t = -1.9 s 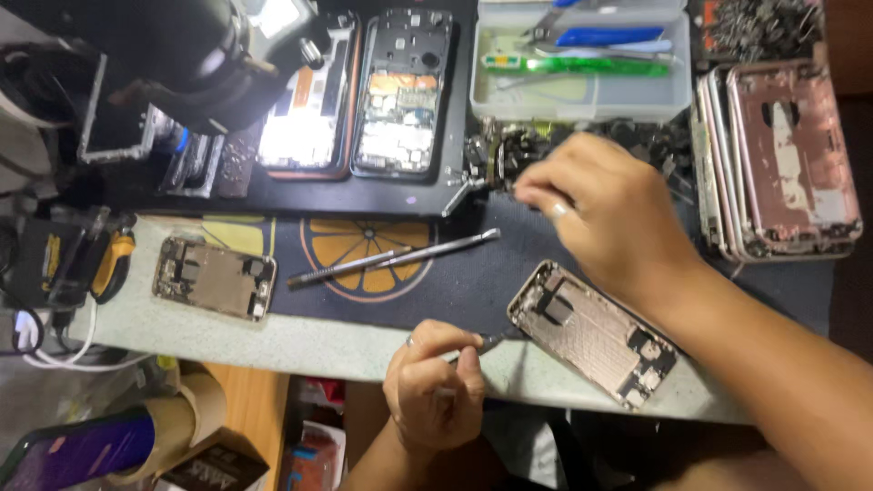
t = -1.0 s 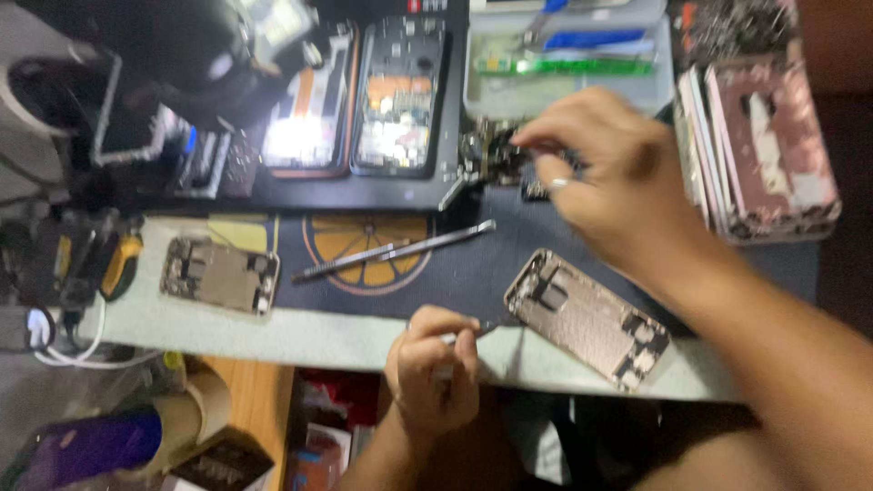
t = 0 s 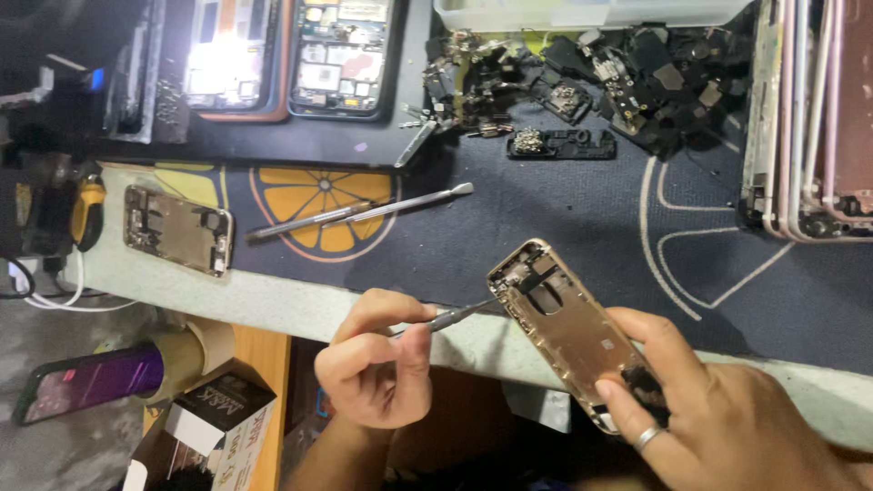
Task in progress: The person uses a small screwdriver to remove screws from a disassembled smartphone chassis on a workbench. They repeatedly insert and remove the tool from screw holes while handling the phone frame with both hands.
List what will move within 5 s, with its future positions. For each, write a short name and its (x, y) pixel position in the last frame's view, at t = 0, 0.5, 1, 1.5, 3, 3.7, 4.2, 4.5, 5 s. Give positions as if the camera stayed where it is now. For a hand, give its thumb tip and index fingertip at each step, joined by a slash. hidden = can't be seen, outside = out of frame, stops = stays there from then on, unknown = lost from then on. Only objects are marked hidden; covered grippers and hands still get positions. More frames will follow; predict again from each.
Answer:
gold smartphone chassis: (578, 338) (548, 341) (552, 336) (569, 314) (542, 326) (559, 322) (549, 320) (550, 320) (542, 321)
small screwdriver with red cap: (434, 323) (442, 331) (440, 334) (431, 331) (437, 343) (422, 317) (412, 299) (420, 317) (364, 281)
left hand: (426, 328)/(397, 342) (420, 341)/(392, 357) (418, 335)/(388, 353) (419, 333)/(388, 352) (468, 327)/(447, 364) (498, 307)/(502, 305) (418, 283)/(378, 287) (441, 305)/(402, 321) (348, 268)/(316, 269)
right hand: (616, 389)/(614, 314) (592, 411)/(573, 314) (595, 400)/(579, 306) (599, 376)/(623, 280) (518, 304)/(509, 272) (522, 298)/(516, 266) (522, 295)/(513, 268) (522, 297)/(516, 271) (506, 293)/(515, 282)

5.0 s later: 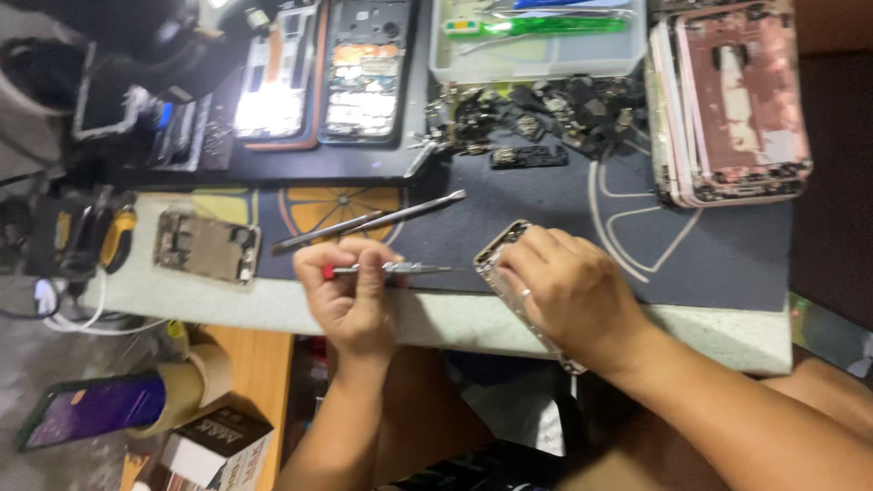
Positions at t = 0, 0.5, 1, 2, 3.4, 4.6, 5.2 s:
gold smartphone chassis: (532, 297) (544, 301) (544, 301) (562, 302) (551, 278) (569, 244) (563, 248)
small screwdriver with red cap: (385, 269) (377, 279) (376, 272) (401, 280) (417, 284) (493, 235) (506, 247)
left hand: (372, 257)/(345, 259) (369, 262)/(341, 264) (369, 262)/(340, 260) (410, 275)/(366, 271) (426, 281)/(391, 274) (508, 252)/(471, 225) (520, 258)/(497, 227)
right hand: (502, 275)/(508, 265) (468, 142)/(477, 140) (564, 327)/(608, 249) (563, 394)/(658, 315) (575, 347)/(582, 303) (576, 320)/(605, 248) (579, 315)/(595, 257)

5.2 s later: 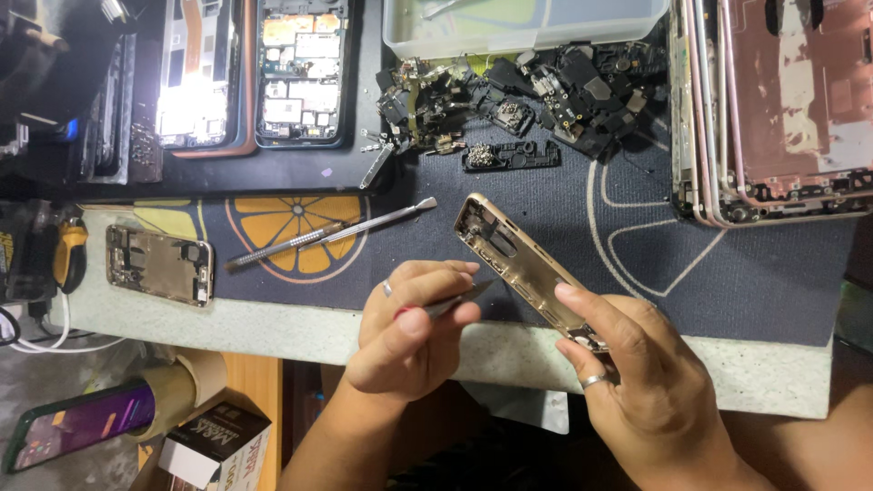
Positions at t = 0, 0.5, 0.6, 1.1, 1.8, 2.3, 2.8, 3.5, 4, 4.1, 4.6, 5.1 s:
gold smartphone chassis: (536, 274) (534, 276) (533, 275) (530, 283) (547, 288) (546, 278) (541, 277) (544, 271) (554, 273) (550, 272) (553, 279) (544, 275)
small screwdriver with red cap: (445, 304) (451, 312) (451, 312) (478, 293) (527, 282) (546, 291) (548, 308) hidden hidden hidden hidden (503, 296)
left hand: (473, 303)/(419, 298) (484, 315)/(438, 309) (488, 315)/(443, 307) (512, 295)/(484, 280) (522, 306)/(559, 273) (538, 314)/(589, 286) (550, 313)/(591, 296) (572, 302)/(595, 271) (550, 286)/(573, 265) (560, 286)/(581, 260) (542, 297)/(552, 270) (507, 292)/(503, 276)
right hand: (556, 347)/(571, 291) (559, 344)/(568, 293) (559, 345)/(568, 291) (571, 338)/(555, 307) (577, 334)/(561, 284) (578, 336)/(562, 286) (575, 336)/(565, 288) (581, 333)/(575, 285) (578, 334)/(571, 284) (578, 335)/(571, 285) (575, 336)/(574, 288) (573, 334)/(577, 289)

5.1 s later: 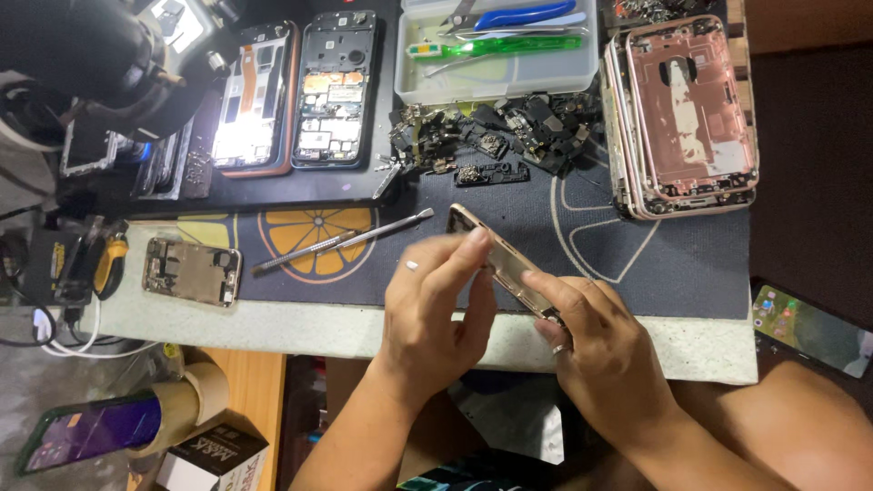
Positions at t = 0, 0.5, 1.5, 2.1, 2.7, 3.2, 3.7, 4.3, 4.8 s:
small screwdriver with red cap: (477, 263) (445, 281) (429, 282) (428, 284) (472, 290) (476, 288) (510, 277) (527, 264) hidden
left hand: (482, 270)/(475, 237) (463, 283)/(406, 255) (442, 286)/(394, 271) (444, 285)/(391, 267) (486, 288)/(459, 275) (492, 287)/(465, 274) (511, 294)/(538, 254) (531, 294)/(560, 252) (542, 293)/(563, 250)
right hand: (540, 321)/(537, 273) (538, 321)/(526, 280) (539, 324)/(533, 304) (543, 322)/(529, 301) (537, 324)/(532, 299) (538, 324)/(533, 299) (541, 320)/(529, 299) (542, 327)/(538, 312) (544, 321)/(543, 305)

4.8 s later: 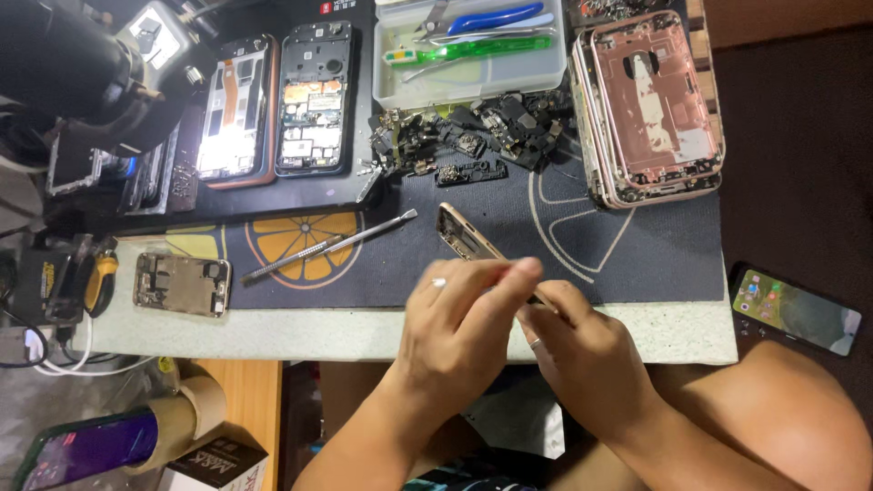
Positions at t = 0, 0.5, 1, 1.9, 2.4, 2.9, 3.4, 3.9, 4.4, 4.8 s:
small screwdriver with red cap: hidden hidden hidden hidden (452, 283) (445, 291) (424, 289) (402, 284) (405, 284) (409, 273)
left hand: (519, 293)/(532, 250) (516, 286)/(527, 254) (514, 280)/(513, 242) (504, 288)/(499, 251) (473, 281)/(429, 248) (466, 290)/(416, 260) (440, 288)/(393, 271) (399, 286)/(350, 271) (407, 289)/(353, 270) (405, 273)/(363, 253)

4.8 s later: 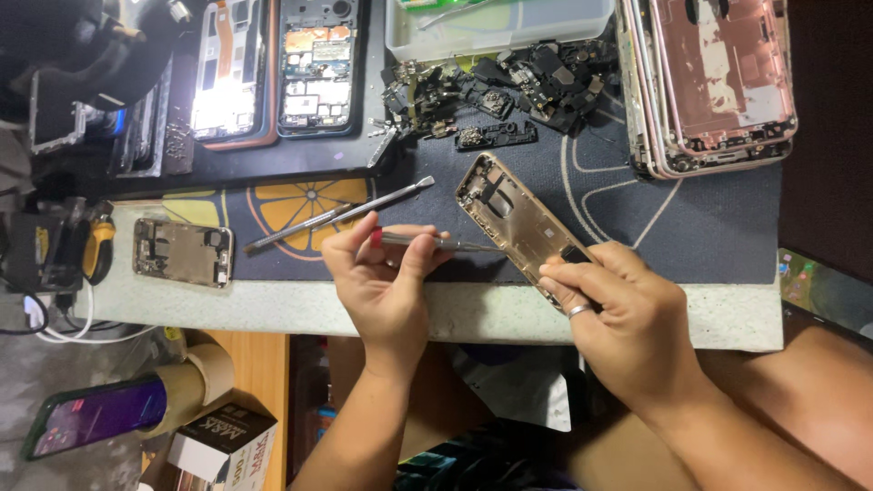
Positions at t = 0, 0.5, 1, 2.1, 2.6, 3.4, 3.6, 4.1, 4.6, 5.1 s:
gold smartphone chassis: (529, 230) (529, 237) (529, 234) (521, 242) (524, 253) (536, 276) (538, 275) (541, 275) (488, 259) (488, 259)
small screwdriver with red cap: (428, 243) (433, 250) (387, 238) (533, 289) (441, 206) (357, 111) (360, 112) (303, 110) (235, 156) (242, 161)
left hand: (424, 242)/(378, 220) (426, 249)/(383, 221) (418, 259)/(384, 217) (514, 285)/(541, 254) (429, 211)/(436, 207) (338, 118)/(344, 113) (337, 120)/(352, 108) (300, 89)/(310, 63) (275, 93)/(232, 66) (278, 95)/(235, 68)
right hand: (548, 285)/(550, 268) (548, 294)/(545, 275) (551, 301)/(548, 277) (572, 318)/(553, 290) (575, 320)/(555, 295) (580, 333)/(567, 311) (584, 330)/(570, 311) (618, 317)/(591, 282) (508, 172)/(495, 145) (460, 150)/(456, 130)

